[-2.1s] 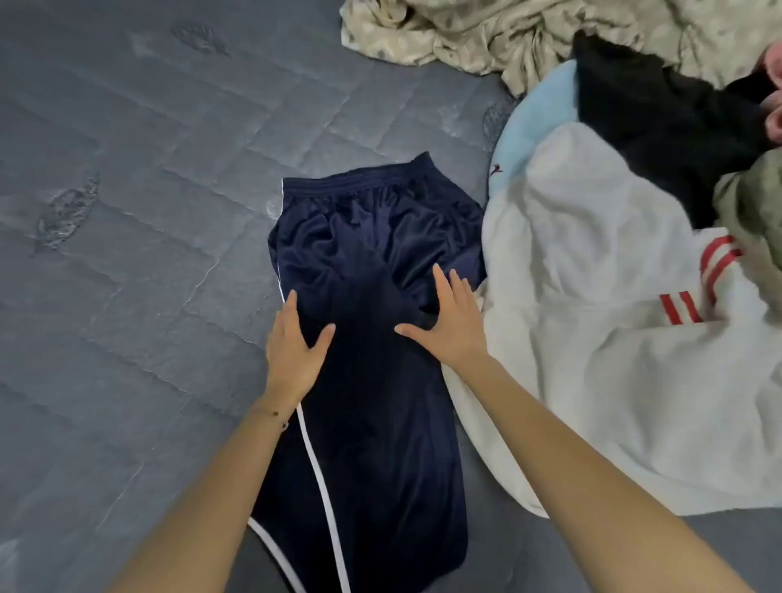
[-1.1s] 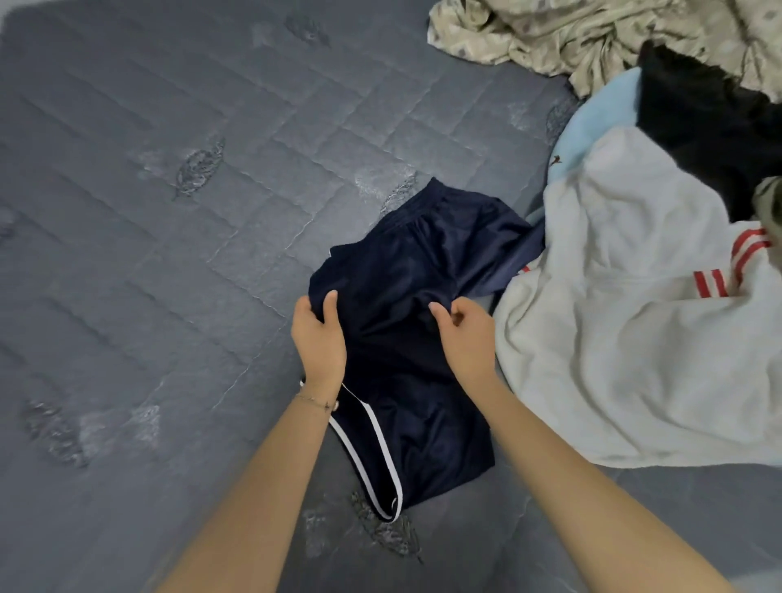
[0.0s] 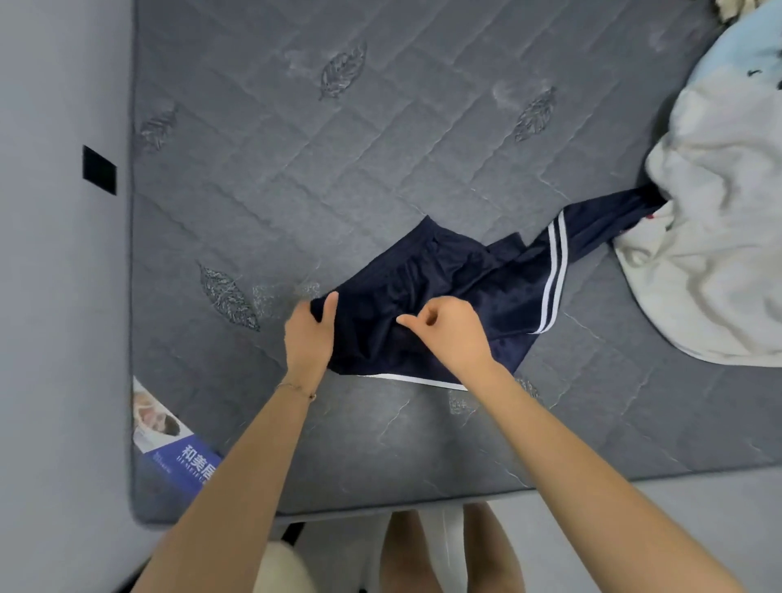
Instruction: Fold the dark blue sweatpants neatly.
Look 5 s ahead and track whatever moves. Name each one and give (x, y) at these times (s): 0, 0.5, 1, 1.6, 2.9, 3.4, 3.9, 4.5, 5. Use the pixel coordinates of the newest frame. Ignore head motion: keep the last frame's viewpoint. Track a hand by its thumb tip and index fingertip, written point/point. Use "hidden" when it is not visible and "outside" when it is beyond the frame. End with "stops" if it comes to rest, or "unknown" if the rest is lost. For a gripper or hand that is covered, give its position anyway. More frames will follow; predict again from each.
dark blue sweatpants with white stripes: (458, 281) (428, 313) (424, 313) (281, 111) hidden hidden hidden outside (743, 271)
left hand: (332, 291)/(326, 310) (334, 301)/(314, 300) (325, 291)/(324, 296) outside unknown
right hand: (399, 316)/(425, 333) (413, 263)/(438, 231) (419, 246)/(433, 255) outside unknown

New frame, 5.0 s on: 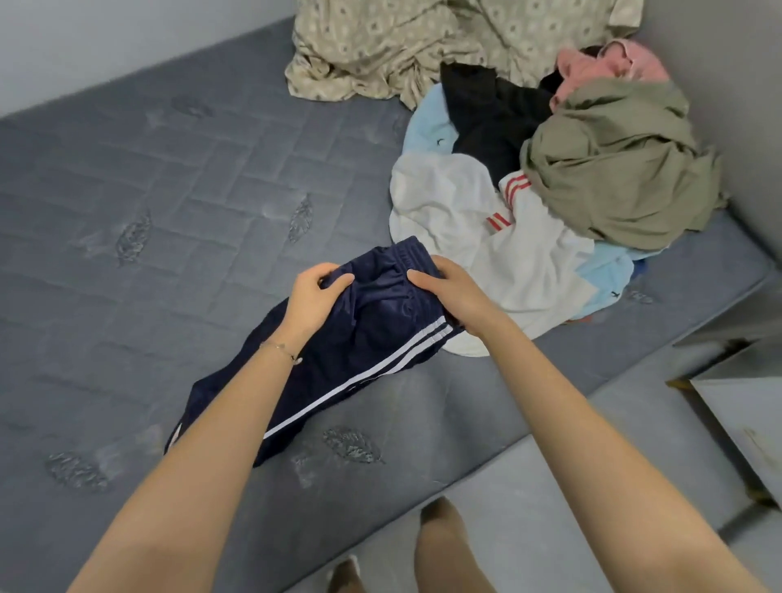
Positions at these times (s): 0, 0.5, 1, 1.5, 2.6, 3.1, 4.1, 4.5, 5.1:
dark blue sweatpants with white stripes: (336, 348) (356, 308) (361, 328) (339, 334) (296, 374) (337, 356) (332, 358) (299, 360) (301, 354)
left hand: (348, 278)/(346, 283) (413, 256)/(411, 259) (356, 303)/(344, 282) (228, 394)/(208, 382) (164, 427)/(179, 428) (242, 416)/(226, 414) (219, 435)/(209, 410) (181, 407)/(180, 414) (155, 428)/(153, 433)
right hand: (409, 272)/(406, 269) (456, 251)/(463, 255) (390, 286)/(394, 259) (287, 361)/(287, 329) (223, 438)/(245, 430) (288, 411)/(293, 404) (272, 424)/(276, 408) (252, 381)/(262, 376) (246, 360)/(243, 357)

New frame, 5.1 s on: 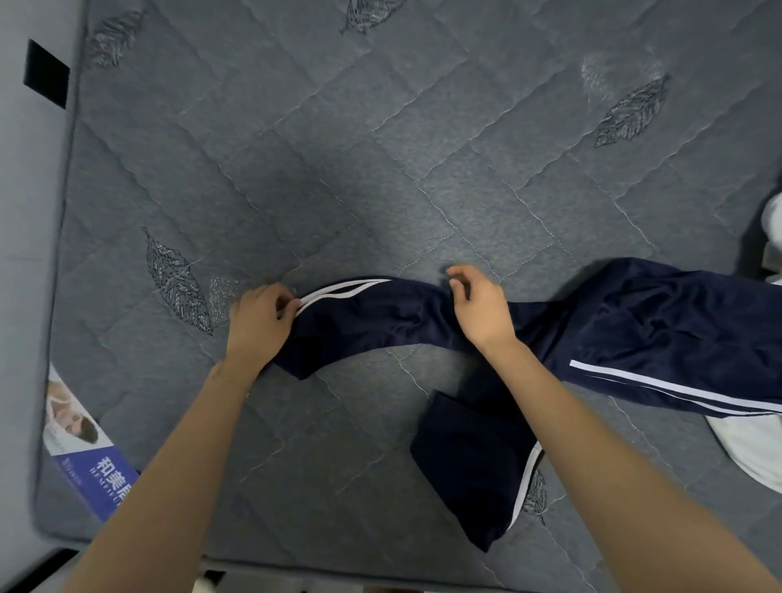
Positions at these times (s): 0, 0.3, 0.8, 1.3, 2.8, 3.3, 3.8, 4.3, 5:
dark blue sweatpants with white stripes: (556, 336) (552, 333) (563, 323) (541, 331) (564, 333) (571, 322) (594, 305) (565, 296) (571, 301)
left hand: (292, 299)/(286, 302) (279, 256)/(273, 265) (363, 266)/(365, 232) (499, 274)/(497, 263) (378, 338)/(373, 307) (305, 286)/(309, 274) (253, 226)/(256, 247) (334, 241)/(335, 213) (354, 215)/(351, 194)
right hand: (454, 285)/(447, 274) (412, 293)/(420, 304) (433, 261)/(443, 231) (547, 299)/(557, 267) (461, 334)/(439, 296) (464, 242)/(462, 239) (430, 281)/(439, 291) (440, 245)/(448, 213) (509, 239)/(511, 227)

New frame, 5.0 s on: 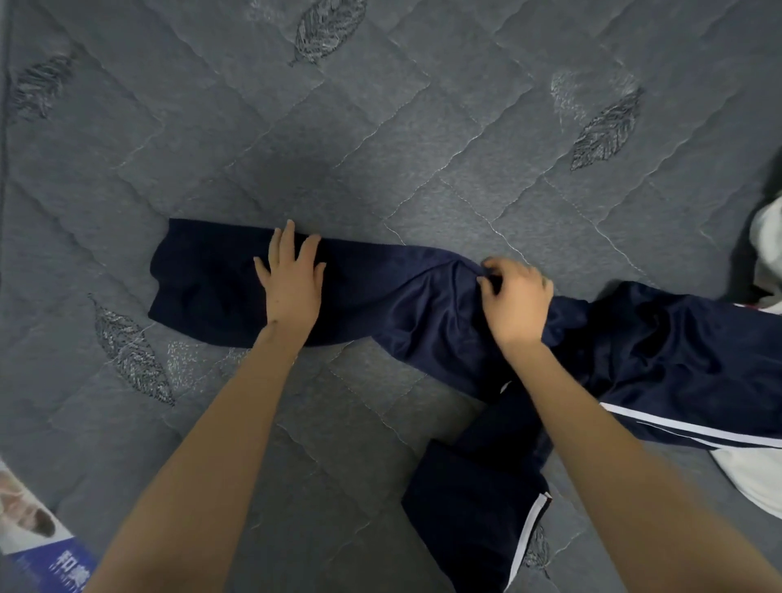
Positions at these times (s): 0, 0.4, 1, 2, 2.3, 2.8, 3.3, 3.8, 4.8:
dark blue sweatpants with white stripes: (556, 342) (563, 322) (539, 314) (560, 350) (553, 354) (527, 354) (517, 338) (492, 319) (501, 302)
left hand: (318, 263)/(314, 240) (304, 216)/(304, 192) (469, 401)/(455, 365) (362, 424)/(366, 426) (315, 398)/(318, 399) (305, 384)/(287, 328) (288, 314)/(286, 317) (283, 323)/(300, 290) (243, 308)/(236, 289)
right hand: (486, 278)/(487, 263) (481, 241)/(485, 227) (488, 375)/(495, 335) (542, 444)/(525, 422) (469, 418)/(472, 411) (359, 384)/(370, 380) (351, 375)/(361, 331) (402, 348)/(396, 312) (439, 292)/(435, 287)

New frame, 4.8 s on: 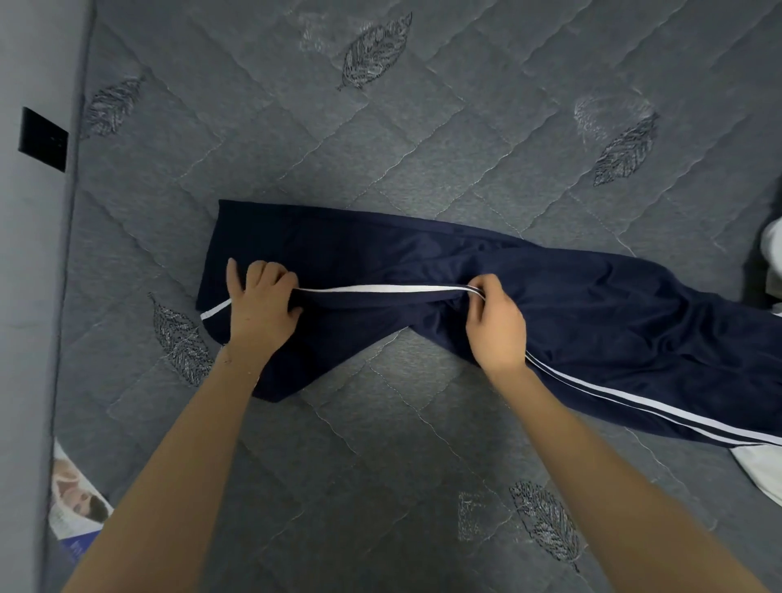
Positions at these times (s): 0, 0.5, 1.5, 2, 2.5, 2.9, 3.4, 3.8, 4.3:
dark blue sweatpants with white stripes: (532, 306) (480, 278) (498, 308) (498, 308) (498, 308) (510, 317) (508, 312) (478, 301) (411, 302)
left hand: (295, 307)/(289, 289) (225, 230)/(243, 211) (329, 305)/(304, 271) (513, 359)/(509, 310) (682, 386)/(679, 334) (734, 386)/(726, 350) outside (699, 370)/(667, 332) (401, 309)/(396, 293)
right hand: (478, 293)/(474, 290) (495, 276)/(485, 264) (460, 353)/(487, 311) (599, 372)/(630, 335) (775, 393)/outside outside outside (691, 325)/(653, 330) (458, 347)/(470, 300)

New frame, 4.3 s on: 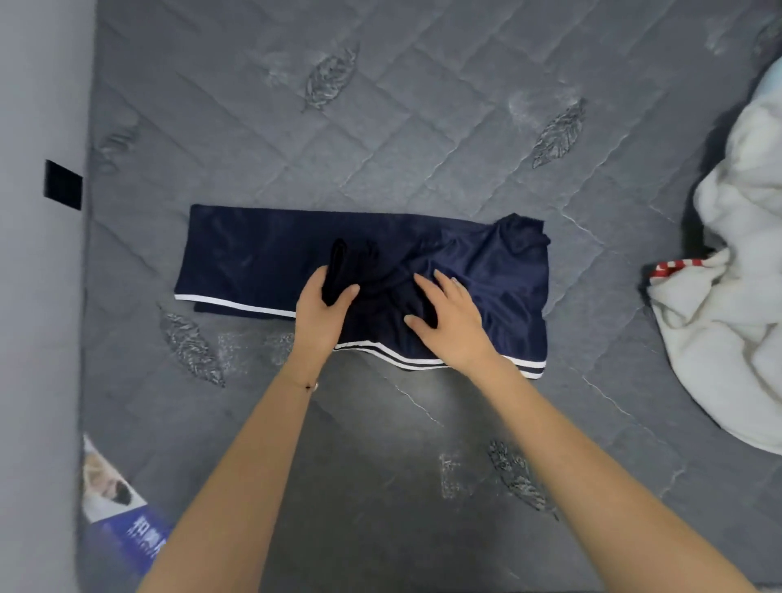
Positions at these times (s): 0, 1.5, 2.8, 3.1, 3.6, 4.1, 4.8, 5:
dark blue sweatpants with white stripes: (379, 287) (332, 255) (477, 344) (435, 337) (398, 334) (375, 339) (363, 350) (382, 370)
left hand: (355, 284)/(351, 272) (383, 344)/(385, 292) (481, 376)/(469, 338) (446, 354)/(448, 336) (352, 351)/(340, 337) (311, 361)/(309, 342) (343, 400)/(292, 401) (363, 401)/(330, 386)
right hand: (409, 314)/(418, 273) (429, 289)/(464, 263) (587, 342)/(600, 364) (484, 330)/(495, 351) (373, 374)/(352, 347) (377, 388)/(390, 334) (375, 339)/(394, 271) (395, 355)/(411, 322)

